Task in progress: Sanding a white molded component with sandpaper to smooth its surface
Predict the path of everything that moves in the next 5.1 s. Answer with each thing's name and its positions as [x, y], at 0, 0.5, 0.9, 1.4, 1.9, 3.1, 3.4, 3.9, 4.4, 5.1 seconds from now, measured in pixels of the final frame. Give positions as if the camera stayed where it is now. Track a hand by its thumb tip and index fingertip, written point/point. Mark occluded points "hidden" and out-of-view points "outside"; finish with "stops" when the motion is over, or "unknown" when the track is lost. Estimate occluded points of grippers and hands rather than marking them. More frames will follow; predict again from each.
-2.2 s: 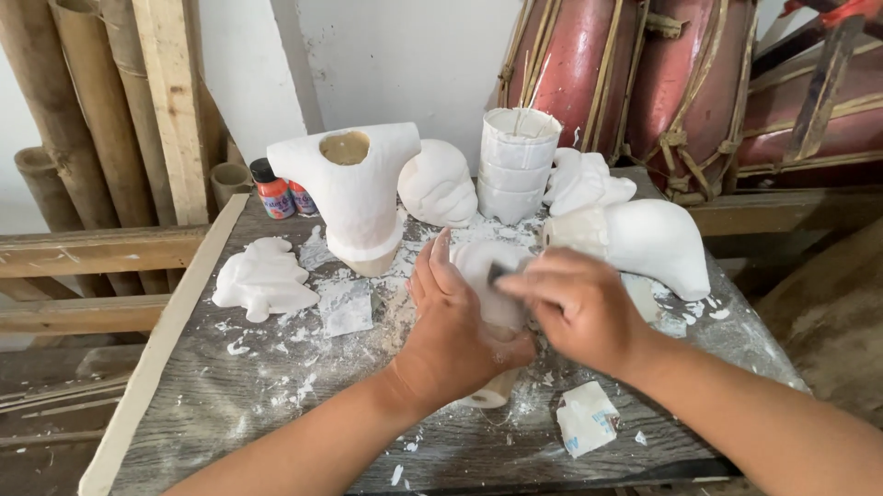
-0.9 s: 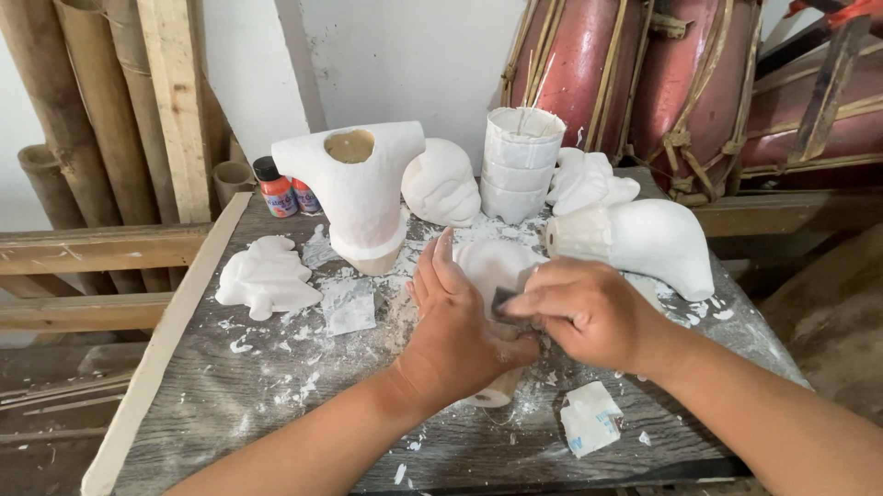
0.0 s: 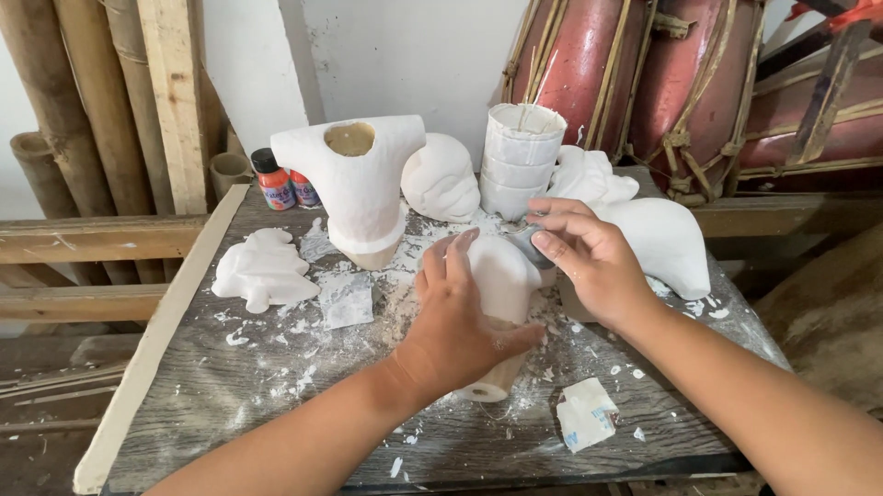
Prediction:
white molded torso piece with wooden base: [497, 306] [495, 306] [511, 299] [522, 304] stops
small dark gray sandpaper piece: [531, 245] [531, 248] [565, 217] [562, 220] [523, 265] [520, 259] [520, 253] [518, 261] [544, 231] [536, 235]
left hand: [546, 338]/[468, 234] [537, 341]/[454, 207] [542, 319]/[447, 200] [550, 358]/[471, 214] [550, 364]/[464, 221] [551, 362]/[459, 231] [552, 363]/[463, 231] [551, 359]/[498, 247] [552, 363]/[463, 227] [554, 364]/[468, 242]
right hand: [538, 240]/[530, 232] [539, 247]/[529, 237] [582, 211]/[578, 209] [581, 220]/[572, 213] [534, 284]/[521, 282] [529, 277]/[516, 274] [532, 268]/[520, 262] [533, 277]/[513, 283] [554, 231]/[533, 236] [542, 243]/[528, 242]

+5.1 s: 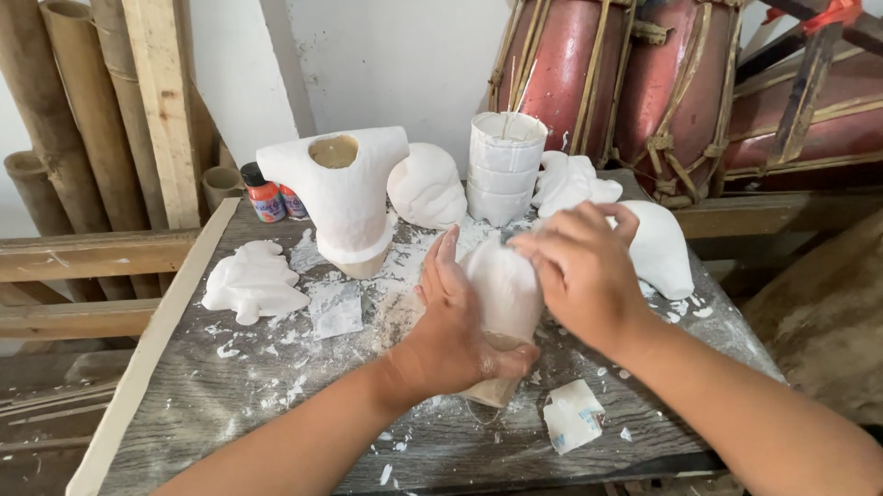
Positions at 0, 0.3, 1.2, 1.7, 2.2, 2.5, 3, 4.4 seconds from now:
small dark gray sandpaper piece: [519, 241] [514, 242] [518, 250] [498, 294] [512, 286] [513, 286] [507, 277] [495, 273]
left hand: [541, 368]/[455, 249] [538, 365]/[460, 242] [537, 367]/[448, 240] [534, 363]/[442, 235] [538, 365]/[445, 231] [537, 361]/[446, 231] [536, 363]/[448, 232] [522, 342]/[438, 227]
right hand: [526, 248]/[511, 248] [526, 258]/[513, 257] [527, 267]/[518, 261] [508, 310]/[493, 319] [512, 317]/[524, 284] [516, 316]/[534, 301] [512, 296]/[518, 286] [508, 280]/[501, 287]

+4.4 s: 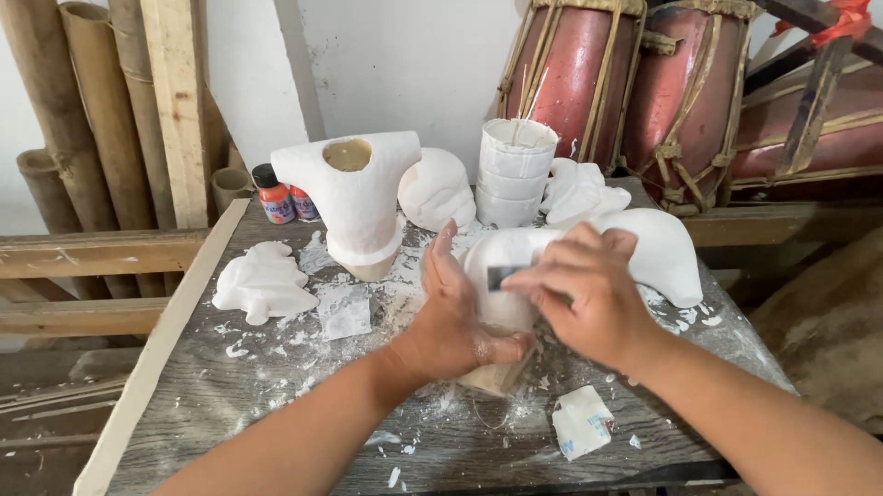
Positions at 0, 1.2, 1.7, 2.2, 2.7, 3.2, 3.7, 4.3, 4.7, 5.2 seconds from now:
small dark gray sandpaper piece: [505, 277] [499, 280] [517, 243] [499, 243] [494, 259] [507, 232] [506, 234] [509, 253] [532, 229] [498, 272]
right hand: [518, 284]/[511, 291] [515, 290]/[508, 300] [531, 252]/[522, 263] [523, 245]/[507, 249] [501, 267]/[494, 274] [522, 238]/[512, 240] [524, 235]/[515, 242] [526, 261]/[517, 267] [551, 231]/[542, 234] [515, 279]/[504, 289]

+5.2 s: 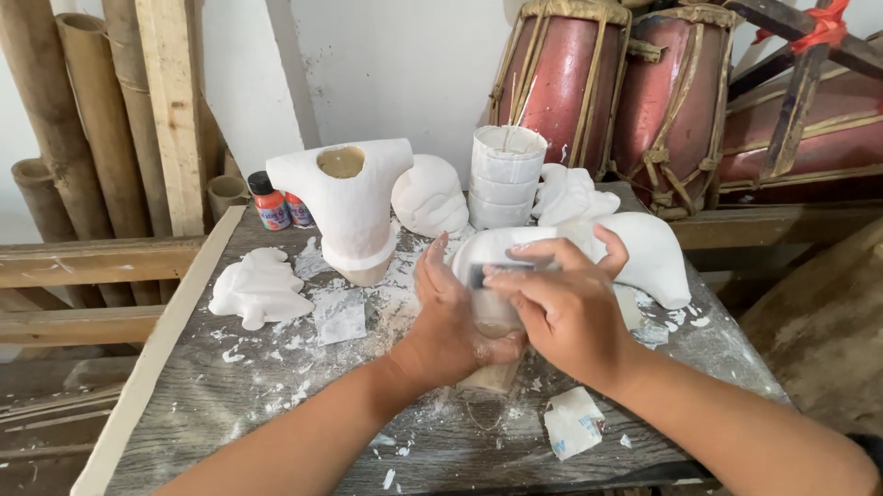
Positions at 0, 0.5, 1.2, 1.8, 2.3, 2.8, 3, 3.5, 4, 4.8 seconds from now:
small dark gray sandpaper piece: [488, 276] [504, 237] [495, 237] [504, 235] [486, 277] [508, 240] [482, 275] [495, 249] stops
right hand: [505, 283]/[494, 293] [524, 237]/[521, 243] [507, 242]/[500, 244] [523, 236]/[519, 241] [495, 286]/[488, 288] [526, 244]/[521, 247] [500, 280]/[491, 287] [506, 259]/[495, 267] [510, 250]/[501, 251] [509, 259]/[500, 266]

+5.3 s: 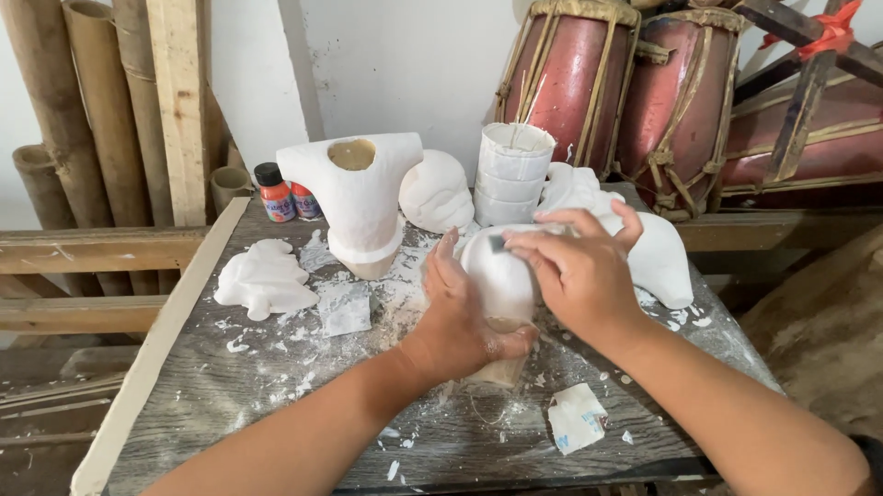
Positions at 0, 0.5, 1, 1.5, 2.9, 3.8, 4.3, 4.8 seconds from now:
small dark gray sandpaper piece: [502, 242] [491, 274] [513, 233] [502, 253] [498, 259] [511, 242] [530, 228] [491, 273]
left hand: [532, 335]/[452, 236] [531, 339]/[448, 231] [530, 339]/[453, 234] [532, 343]/[451, 240] [529, 337]/[447, 232] [530, 335]/[450, 233] [533, 340]/[452, 234] [519, 350]/[445, 235]
right hand: [518, 244]/[510, 249] [501, 286]/[494, 290] [524, 238]/[521, 241] [515, 257]/[507, 263] [509, 267]/[500, 275] [532, 255]/[507, 258] [549, 232]/[532, 231] [505, 279]/[488, 288]

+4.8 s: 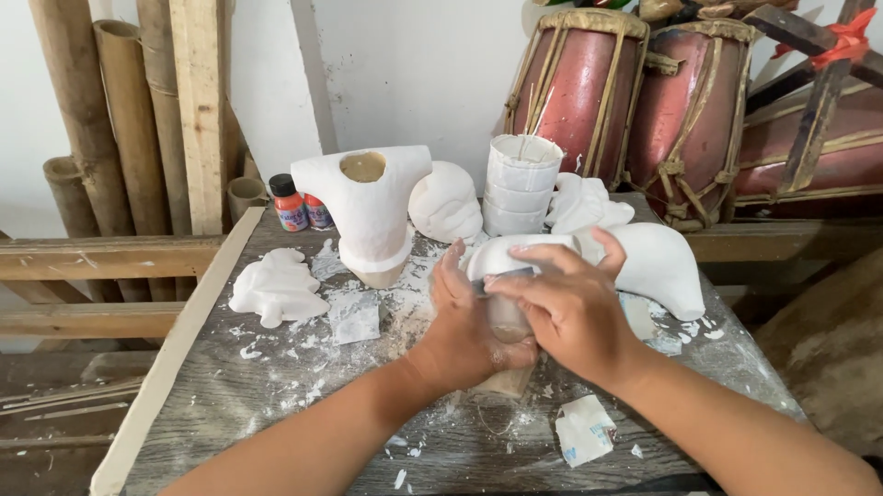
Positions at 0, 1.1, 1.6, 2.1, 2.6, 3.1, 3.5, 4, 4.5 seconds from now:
small dark gray sandpaper piece: [498, 281] [518, 246] [511, 246] [498, 277] [516, 245] [523, 237] [515, 238] [524, 236] [545, 223]
left hand: [527, 358]/[454, 243] [537, 351]/[459, 249] [538, 349]/[460, 247] [537, 346]/[459, 241] [539, 350]/[462, 245] [539, 296]/[459, 247] [511, 272]/[465, 250] [498, 276]/[461, 253] [543, 282]/[484, 219]
right hand: [513, 287]/[495, 296] [533, 260]/[516, 264] [531, 245]/[518, 253] [513, 287]/[495, 295] [535, 249]/[520, 252] [543, 244]/[530, 241] [536, 244]/[523, 239] [531, 235]/[529, 230] [550, 222]/[542, 212]

